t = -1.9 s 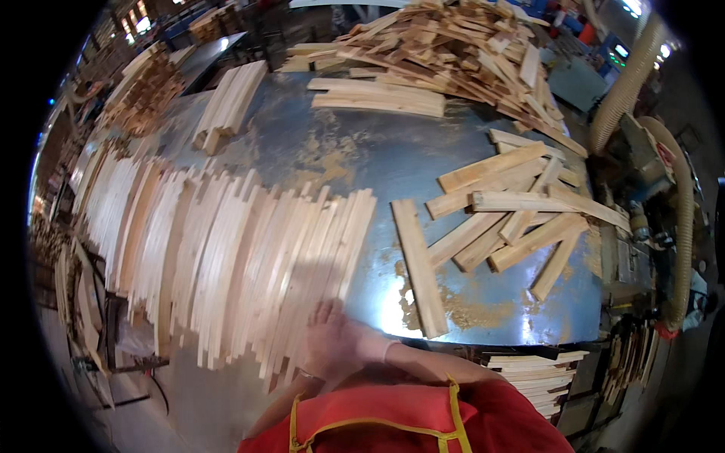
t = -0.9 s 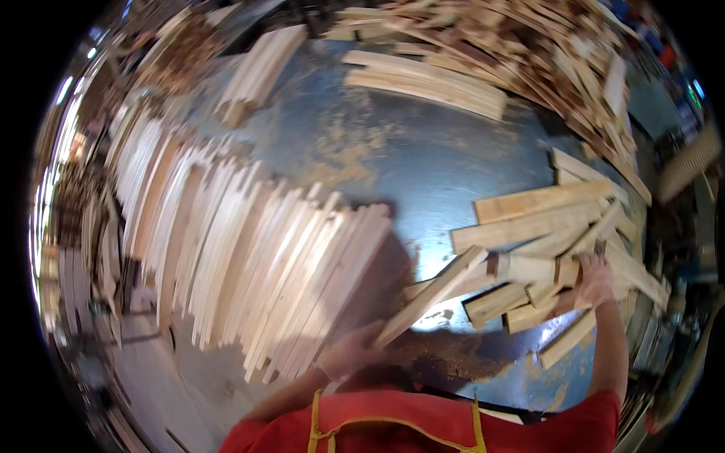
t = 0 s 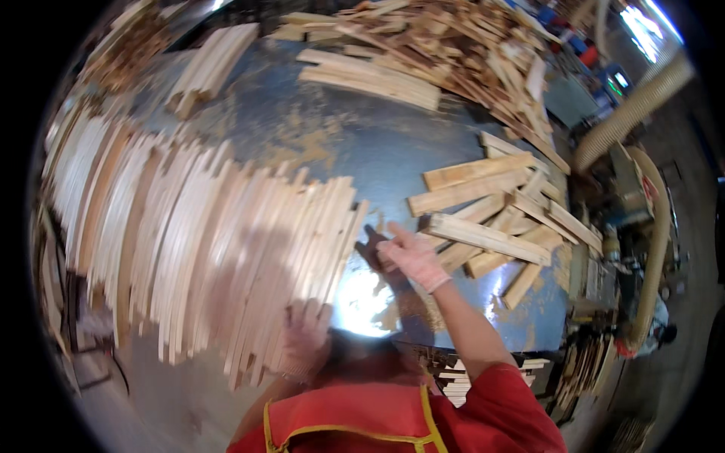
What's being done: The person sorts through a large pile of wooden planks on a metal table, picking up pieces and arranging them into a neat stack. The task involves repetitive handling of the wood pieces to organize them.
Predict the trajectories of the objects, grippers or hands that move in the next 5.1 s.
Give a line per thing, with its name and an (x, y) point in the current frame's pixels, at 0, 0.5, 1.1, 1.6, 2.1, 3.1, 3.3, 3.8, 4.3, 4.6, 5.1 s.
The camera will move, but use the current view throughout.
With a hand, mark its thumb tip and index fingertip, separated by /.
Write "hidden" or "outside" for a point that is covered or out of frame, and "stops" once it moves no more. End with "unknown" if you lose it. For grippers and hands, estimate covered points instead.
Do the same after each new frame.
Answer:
pale wooden plank: (343, 258) (329, 273) (329, 273) hidden hidden hidden hidden hidden hidden hidden hidden
pale wooden plank: (459, 224) (447, 233) (402, 280) (337, 296) hidden hidden hidden hidden hidden hidden hidden
pale wooden plank: (487, 238) (476, 212) (435, 281) (348, 303) hidden hidden hidden hidden hidden hidden hidden
small bundle of planks: hidden hidden hidden (322, 290) (361, 281) (383, 296) (343, 287) (323, 284) (325, 278) (324, 272) (305, 284)
yellowish wooden plank: hidden hidden hidden hidden hidden hidden hidden hidden (360, 283) (354, 258) (367, 277)
left hand: (333, 338)/(328, 307) (401, 276)/(401, 247) (370, 383)/(365, 355) (251, 376)/(254, 374) (333, 305)/(315, 299) (333, 306)/(326, 267) (296, 310)/(299, 292) (245, 396)/(242, 391) (325, 363)/(336, 356) (335, 339)/(335, 330) (287, 379)/(268, 350)
right hand: (384, 244)/(393, 232) (490, 242)/(494, 223) (448, 258)/(437, 258) (360, 289)/(364, 277) (390, 260)/(397, 245) (424, 282)/(419, 267) (375, 307)/(374, 287) (358, 296)/(357, 272) (367, 305)/(374, 283) (346, 310)/(360, 281) (348, 317)/(377, 275)

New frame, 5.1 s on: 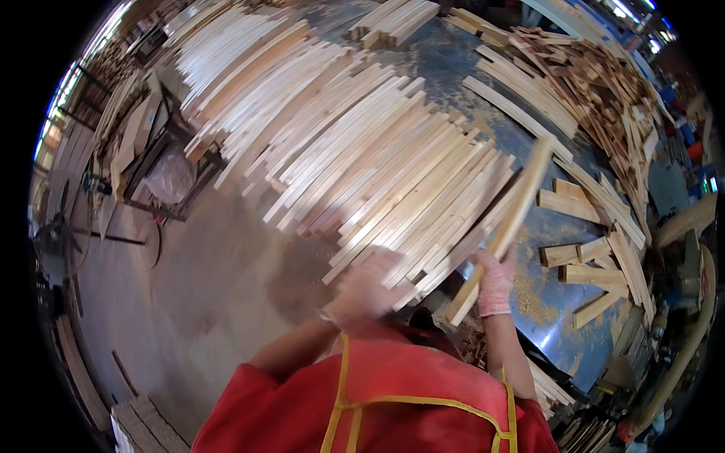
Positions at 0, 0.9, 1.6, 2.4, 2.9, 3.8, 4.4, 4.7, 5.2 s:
small bundle of planks: (447, 221) (447, 221) (439, 220) (464, 201) hidden hidden hidden hidden hidden
yellowish wooden plank: (504, 230) (491, 226) (471, 231) hidden hidden hidden hidden hidden hidden
light wooden plank: hidden hidden hidden (607, 194) (559, 218) (474, 240) hidden hidden hidden
wide bundle of planks: hidden hidden hidden hidden hidden (446, 220) (474, 224) (477, 189) (455, 81)
left hand: (402, 288)/(392, 257) (385, 246)/(387, 228) (279, 153)/(270, 115) (444, 171)/(442, 135) (487, 154)/(489, 158) (303, 244)/(297, 240) (424, 283)/(408, 248) (445, 248)/(414, 205) (431, 85)/(418, 74)
right hand: (479, 255)/(507, 235) (469, 236)/(491, 230) (454, 240)/(484, 235) (574, 194)/(586, 182) (567, 213)/(578, 208) (475, 248)/(477, 244) (495, 263)/(503, 267) (496, 247)/(493, 240) (494, 87)/(491, 86)

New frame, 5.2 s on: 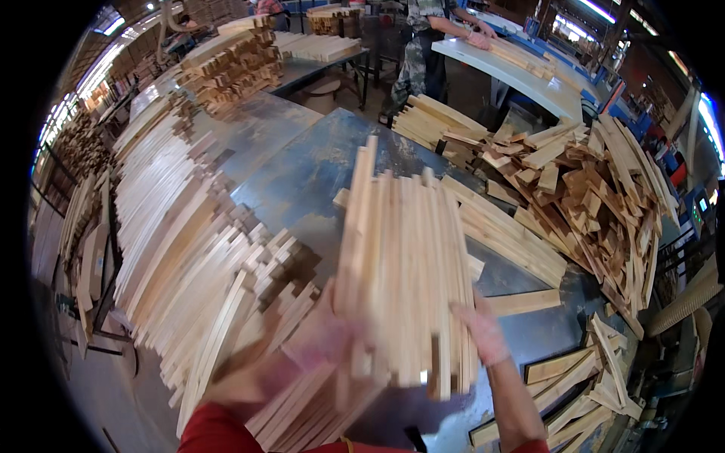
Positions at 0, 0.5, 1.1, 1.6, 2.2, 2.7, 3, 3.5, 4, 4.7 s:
long pale plank: (416, 236) (416, 236) (458, 269) (499, 326) (483, 378) (359, 401) hidden hidden hidden hidden
tan wooden plank: (519, 302) (519, 302) (519, 302) (519, 302) (496, 375) (373, 386) hidden hidden hidden hidden
tan wooden plank: hidden hidden (604, 332) (587, 337) (508, 405) (388, 399) (383, 388) (415, 395) (408, 371) (391, 419)
wide bundle of planks: (406, 272) (333, 162) (348, 158) stops
pale yellow plank: hidden hidden hidden hidden hidden outside outside (575, 384) outside (568, 391)
left hand: (364, 317)/(351, 283) (296, 161)/(292, 164) (371, 250)/(380, 220) (472, 366)/(471, 338) (453, 415)/(453, 391) outside/(340, 442) (340, 447)/(345, 431) (369, 443)/(367, 422) (372, 445)/(362, 418) outside/(424, 421)
right hand: (455, 309)/(453, 288) (369, 197)/(373, 180) (459, 301)/(471, 278) (533, 370)/(546, 356) (453, 447)/(471, 417) (345, 443)/(366, 426) (388, 433)/(395, 418) (544, 379)/(560, 357) (418, 441)/(426, 430) (462, 451)/(474, 418)

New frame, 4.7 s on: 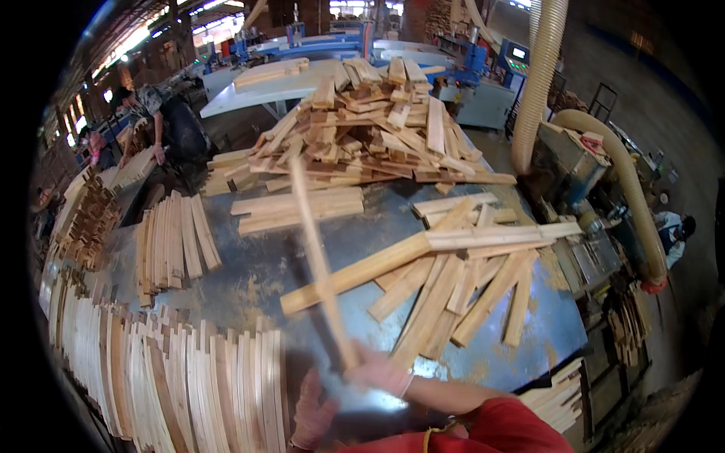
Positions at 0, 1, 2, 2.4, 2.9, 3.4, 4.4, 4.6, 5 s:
pale yellow plank: (321, 260) (423, 124) stops
pale wooden plank: (487, 238) (412, 302) (383, 355) (348, 333) hidden hidden hidden hidden hidden
tan wooden plank: (431, 308) (392, 353) (286, 405) hidden hidden hidden hidden hidden hidden
pale wooden plank: hidden (485, 250) (391, 286) (357, 350) (301, 410) (299, 405) hidden hidden hidden
tan wooden plank: hidden hidden hidden (468, 243) (468, 243) (399, 280) (309, 389) (247, 451) hidden
left hand: (335, 402)/(311, 374) (377, 400)/(353, 375) (395, 398)/(380, 373) (358, 423)/(336, 400) (319, 443)/(292, 418) (363, 404)/(347, 378) outside/(225, 448) outside/(227, 452) outside/(228, 447)
right hand: (339, 373)/(336, 344) (408, 314)/(408, 309) (412, 295)/(406, 273) (388, 379)/(388, 341) (320, 432)/(316, 417) (414, 295)/(411, 272) (316, 375)/(320, 369) (271, 441)/(270, 432) (315, 374)/(313, 361)

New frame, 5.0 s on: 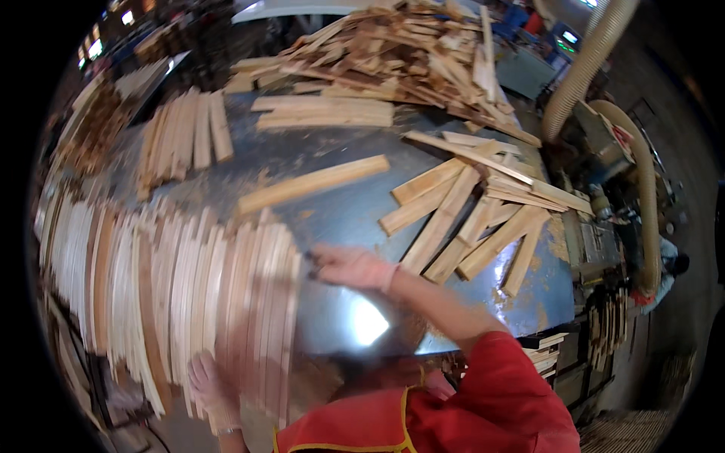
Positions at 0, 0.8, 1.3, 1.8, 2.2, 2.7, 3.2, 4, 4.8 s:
light wooden plank: (467, 156) (452, 162) (351, 293) (303, 319) hidden hidden hidden hidden hidden
tan wooden plank: (439, 223) (420, 247) (343, 288) (289, 324) hidden hidden hidden hidden hidden
pale wooden plank: hidden hidden (469, 248) (469, 248) (486, 204) (414, 210) (318, 304) hidden hidden
pale yellow plank: hidden hidden hidden (519, 182) (464, 161) (443, 212) (325, 298) hidden hidden
pinkish tan plank: hidden hidden hidden hidden hidden hidden (489, 198) (443, 218) (375, 211)
light wooden plank: hidden hidden hidden hidden hidden hidden hidden (534, 198) (433, 227)
left hand: (225, 371)/(206, 349) (386, 306)/(384, 275) (353, 385)/(339, 353) (345, 373)/(327, 347) (432, 324)/(424, 298) (394, 336)/(385, 315) (342, 388)/(324, 365) (380, 291)/(380, 254) (328, 252)/(318, 232)
right hand: (324, 274)/(323, 261) (452, 198)/(455, 176) (343, 339)/(350, 312) (384, 264)/(387, 248) (482, 188)/(487, 158) (434, 246)/(432, 244) (327, 342)/(326, 316) (459, 234)/(449, 199) (479, 237)/(478, 210)

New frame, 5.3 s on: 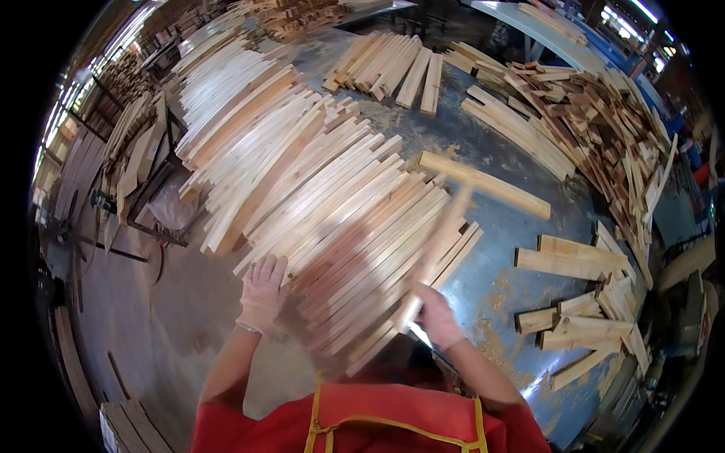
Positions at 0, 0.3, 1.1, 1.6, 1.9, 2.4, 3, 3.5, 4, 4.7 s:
light wooden plank: (435, 255) (365, 245) hidden hidden hidden hidden hidden hidden hidden hidden
tan wooden plank: hidden (580, 320) (517, 323) (455, 285) (431, 296) hidden hidden hidden hidden hidden
tan wooden plank: hidden hidden (615, 274) (570, 284) (453, 303) hidden hidden hidden hidden hidden
thick bundle of planks: hidden hidden hidden (398, 278) (398, 278) (423, 289) (452, 284) (577, 190) (420, 283) (452, 239)
left hand: (287, 287)/(284, 261) (311, 287)/(314, 259) (458, 339)/(469, 305) (417, 326)/(424, 304) (338, 334)/(327, 314) (345, 344)/(345, 351) (451, 280)/(423, 257) (484, 249)/(460, 176) (369, 281)/(377, 265) (402, 302)/(384, 250)
right hand: (420, 287)/(407, 292) (323, 279)/(328, 279) (591, 279)/(603, 265) (568, 287)/(565, 287) (452, 308)/(458, 308) (463, 296)/(476, 286) (486, 294)/(486, 290) (575, 281)/(586, 260) (454, 325)/(466, 307) (459, 295)/(465, 276)

